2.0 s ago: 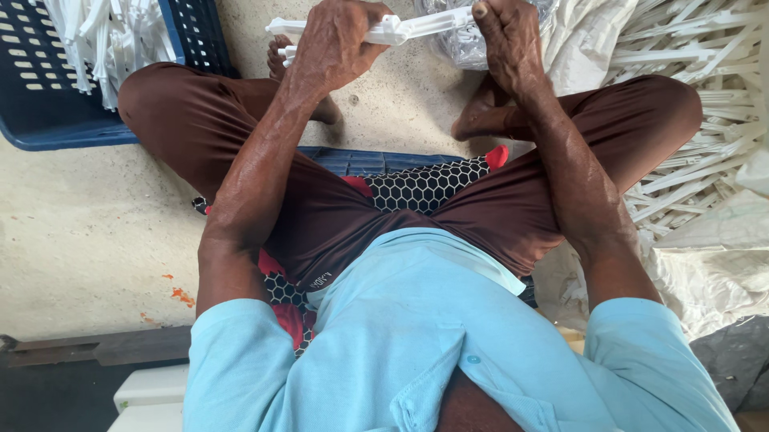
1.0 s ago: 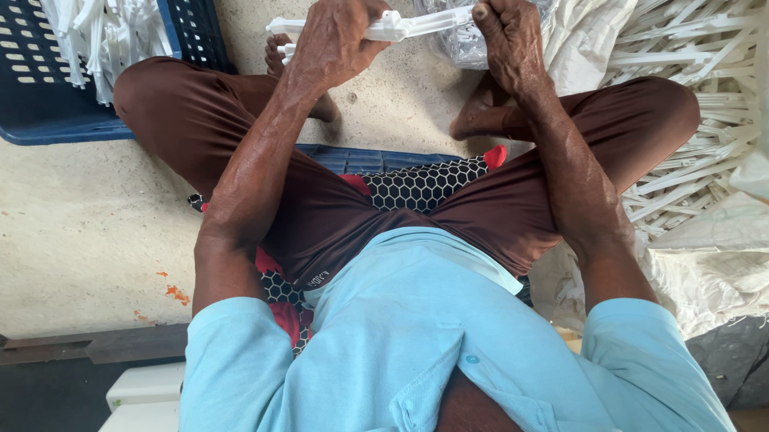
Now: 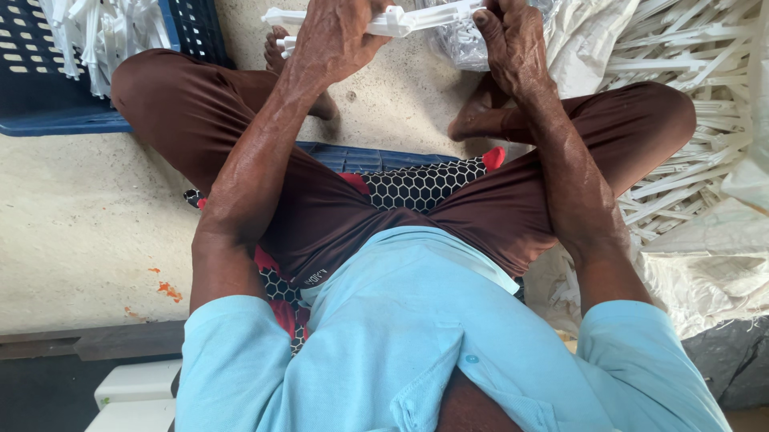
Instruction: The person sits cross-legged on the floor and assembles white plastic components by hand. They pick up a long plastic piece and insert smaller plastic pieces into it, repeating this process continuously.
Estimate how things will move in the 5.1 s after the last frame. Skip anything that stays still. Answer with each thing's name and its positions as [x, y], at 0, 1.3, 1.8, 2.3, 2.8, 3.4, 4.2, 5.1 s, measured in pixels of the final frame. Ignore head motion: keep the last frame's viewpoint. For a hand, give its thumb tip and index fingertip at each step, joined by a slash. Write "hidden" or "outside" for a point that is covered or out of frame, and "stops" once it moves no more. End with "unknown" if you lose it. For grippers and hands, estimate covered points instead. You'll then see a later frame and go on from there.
bunch of long white plastic pieces: [384, 23] hidden outside outside [390, 9] [386, 19] [377, 28] [378, 27]
handful of small white plastic pins: hidden outside [514, 25] hidden hidden hidden hidden hidden
right hand: [483, 16]/[487, 24] outside outside outside/[485, 1] outside/[501, 8] [468, 10]/[472, 6] [471, 14]/[465, 24] [471, 18]/[470, 28]

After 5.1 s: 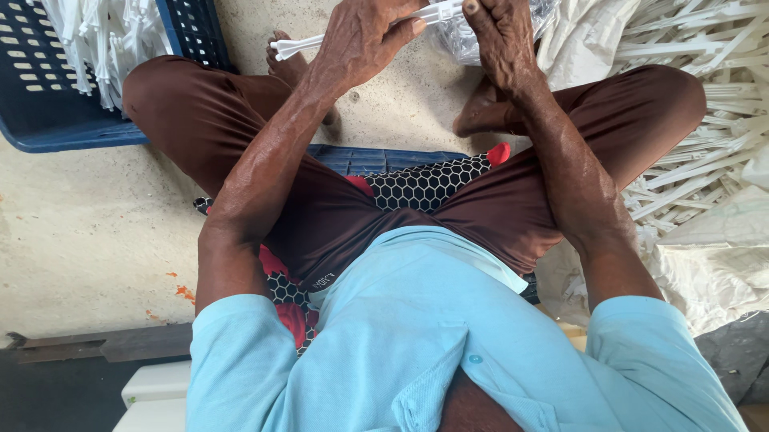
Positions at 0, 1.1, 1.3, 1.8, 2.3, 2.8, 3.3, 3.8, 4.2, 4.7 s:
bunch of long white plastic pieces: [377, 26] [375, 29] [371, 26] [372, 32] [371, 26] [370, 27] [371, 30] [367, 32] [362, 27] [373, 35]
left hand: [422, 30]/[423, 10] [420, 36]/[419, 16] [420, 34]/[418, 17] [423, 34]/[418, 23] [420, 32]/[418, 14] [422, 31]/[418, 17] [425, 34]/[418, 22] [423, 35]/[412, 24] [413, 35]/[408, 18] [425, 37]/[416, 29]
right hand: [471, 12]/[471, 22] [468, 8]/[468, 23] [470, 18]/[476, 21] [471, 17]/[474, 23] [471, 18]/[473, 17] [470, 15]/[472, 2] [471, 5]/[473, 27] [470, 21]/[469, 22] [471, 12]/[479, 49] [472, 21]/[473, 11]

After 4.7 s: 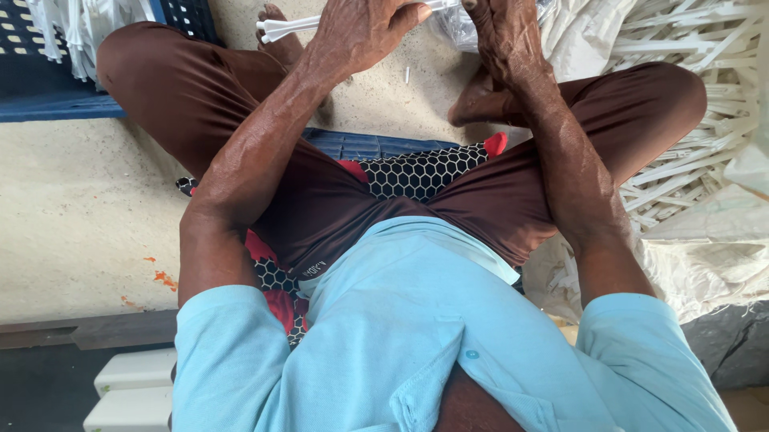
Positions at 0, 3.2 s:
left hand: [425, 19]/[415, 10] outside

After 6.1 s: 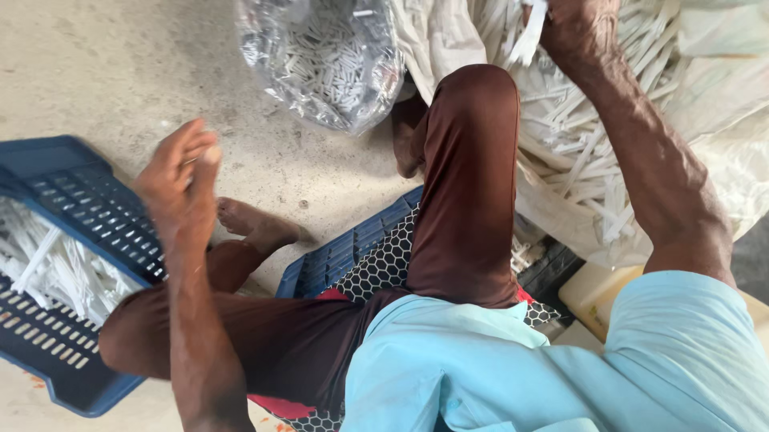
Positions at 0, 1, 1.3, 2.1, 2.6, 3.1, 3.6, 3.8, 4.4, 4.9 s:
bunch of long white plastic pieces: [529, 30] [199, 141] [214, 153] [242, 132] [243, 138] [248, 138] [245, 142] [248, 138] stops
left hand: [215, 148]/[195, 122] [228, 140]/[214, 122] [238, 151]/[230, 139] [268, 134]/[256, 120] [267, 136]/[257, 130] [271, 135]/[252, 119] [270, 135]/[256, 126] [272, 135]/[255, 121] [274, 132]/[255, 119] [274, 134]/[257, 125]
right hand: [533, 10]/[534, 7] [308, 49]/[306, 52] [336, 49]/[332, 48] [342, 52]/[352, 59] [338, 73]/[343, 65] unknown

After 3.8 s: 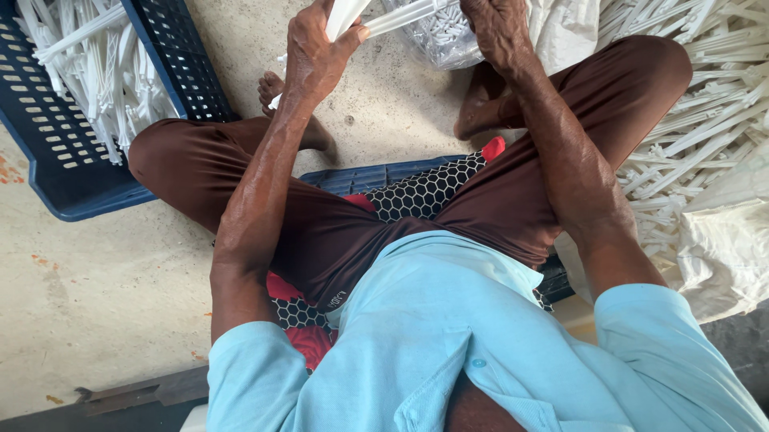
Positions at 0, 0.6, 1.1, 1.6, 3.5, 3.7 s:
right hand: outside/[467, 14] outside/[470, 7] outside/[469, 9] outside outside outside/[468, 4]

